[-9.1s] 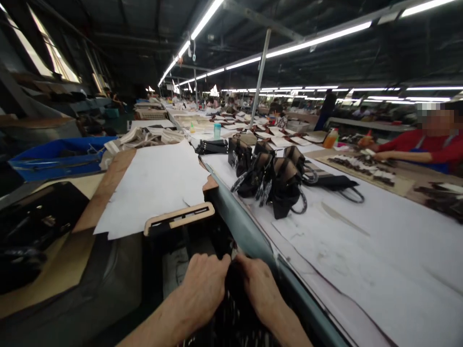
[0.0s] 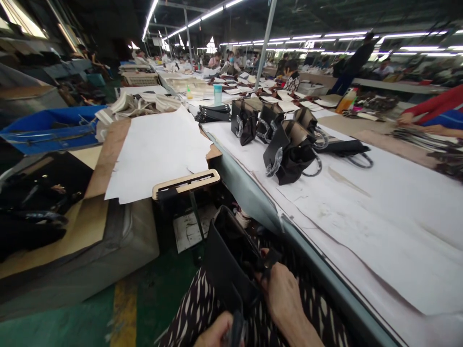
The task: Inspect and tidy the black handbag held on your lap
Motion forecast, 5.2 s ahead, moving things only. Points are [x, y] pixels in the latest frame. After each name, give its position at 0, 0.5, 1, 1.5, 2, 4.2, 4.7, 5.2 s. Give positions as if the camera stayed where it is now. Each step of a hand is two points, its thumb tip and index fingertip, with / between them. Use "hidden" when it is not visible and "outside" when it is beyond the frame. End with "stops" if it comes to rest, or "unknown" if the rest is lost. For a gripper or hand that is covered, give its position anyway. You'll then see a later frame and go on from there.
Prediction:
black handbag with plastic-wrapped handles: [235, 265] [233, 251] [242, 252] [251, 268] [242, 267] hidden hidden [250, 283]
right hand: [264, 267]/[257, 266] [269, 247]/[275, 251] [280, 256]/[280, 260] [279, 255]/[283, 260] [277, 258]/[280, 259] unknown

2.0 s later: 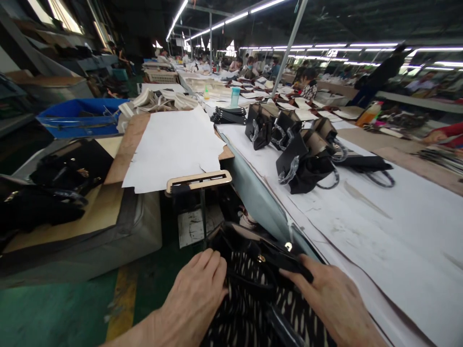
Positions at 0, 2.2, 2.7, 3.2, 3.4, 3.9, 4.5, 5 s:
black handbag with plastic-wrapped handles: [252, 270] hidden hidden [260, 287] [260, 285] [261, 283] [263, 284] [259, 278]
small metal thread snips: hidden hidden outside outside outside [310, 319] [303, 304] outside

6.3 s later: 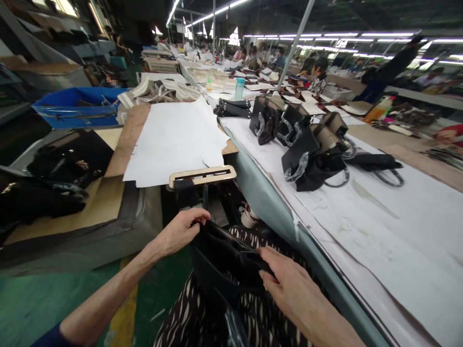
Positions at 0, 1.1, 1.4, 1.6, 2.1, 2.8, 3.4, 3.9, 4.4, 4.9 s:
black handbag with plastic-wrapped handles: [228, 265] [233, 260] [236, 272] [244, 276] [244, 268] [248, 263] [251, 266] stops
left hand: [195, 225]/[210, 222] [186, 230]/[202, 220] [196, 242]/[216, 232] [201, 244]/[223, 233] [215, 238]/[225, 226] [222, 229]/[229, 226] [224, 230]/[229, 231] [228, 233]/[233, 236] [229, 235]/[235, 237] [230, 237]/[237, 239]
right hand: [266, 275]/[255, 268] [265, 265]/[259, 243] [272, 288]/[264, 269] [279, 282]/[270, 267] [278, 265]/[270, 254] [289, 262]/[278, 251] [288, 254]/[277, 254] [291, 256]/[277, 244] [294, 256]/[283, 262] [291, 256]/[279, 256]

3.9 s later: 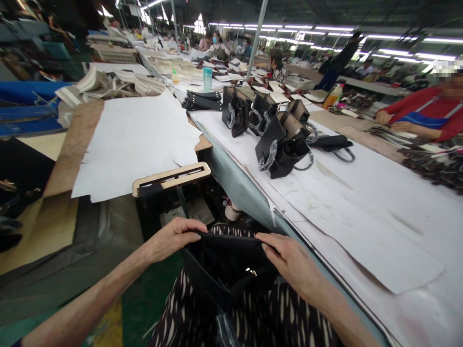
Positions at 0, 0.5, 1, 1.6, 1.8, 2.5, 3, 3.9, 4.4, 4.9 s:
black handbag with plastic-wrapped handles: [228, 267] [226, 269] [226, 269] [228, 266] [228, 266] [227, 262] [228, 264] [228, 267] [215, 272] [212, 276]
left hand: [202, 237]/[209, 238] [203, 240]/[210, 239] [205, 241]/[212, 241] [206, 239]/[212, 238] [207, 238]/[212, 238] [204, 236]/[214, 227] [210, 233]/[221, 239] [206, 237]/[223, 241] [201, 237]/[215, 230] [197, 237]/[207, 221]
right hand: [267, 246]/[254, 236] [270, 246]/[261, 253] [268, 246]/[257, 248] [256, 233]/[258, 246] [257, 235]/[260, 248] [252, 228]/[256, 237] [254, 228]/[258, 238] [246, 236]/[253, 243] [221, 235]/[226, 242] [212, 239]/[217, 242]

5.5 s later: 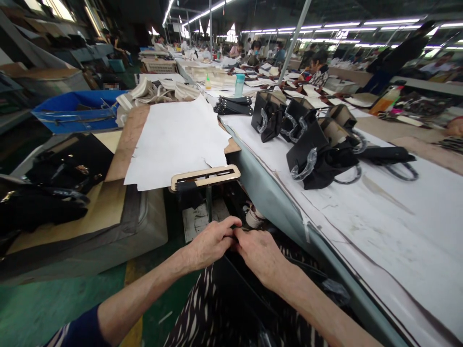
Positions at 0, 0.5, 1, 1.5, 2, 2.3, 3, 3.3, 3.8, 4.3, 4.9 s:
black handbag with plastic-wrapped handles: [242, 284] [260, 268] [261, 277] [250, 293] [248, 299] [249, 298] [255, 295] stops
left hand: [230, 241]/[243, 230] [232, 242]/[231, 223] [238, 258]/[237, 223] [223, 267]/[233, 268] [233, 275]/[232, 282] [236, 272]/[243, 267] [253, 267]/[267, 270] [248, 261]/[261, 261] [257, 270]/[257, 267] [255, 260]/[253, 263] [255, 263]/[265, 267]
right hand: [239, 241]/[237, 239] [259, 219]/[257, 228] [268, 221]/[270, 229] [288, 283]/[293, 295] [284, 295]/[288, 298] [280, 284]/[286, 294] [283, 278]/[286, 284] [279, 272]/[281, 278] [278, 268]/[277, 270] [272, 270]/[271, 264] [282, 273]/[273, 266]

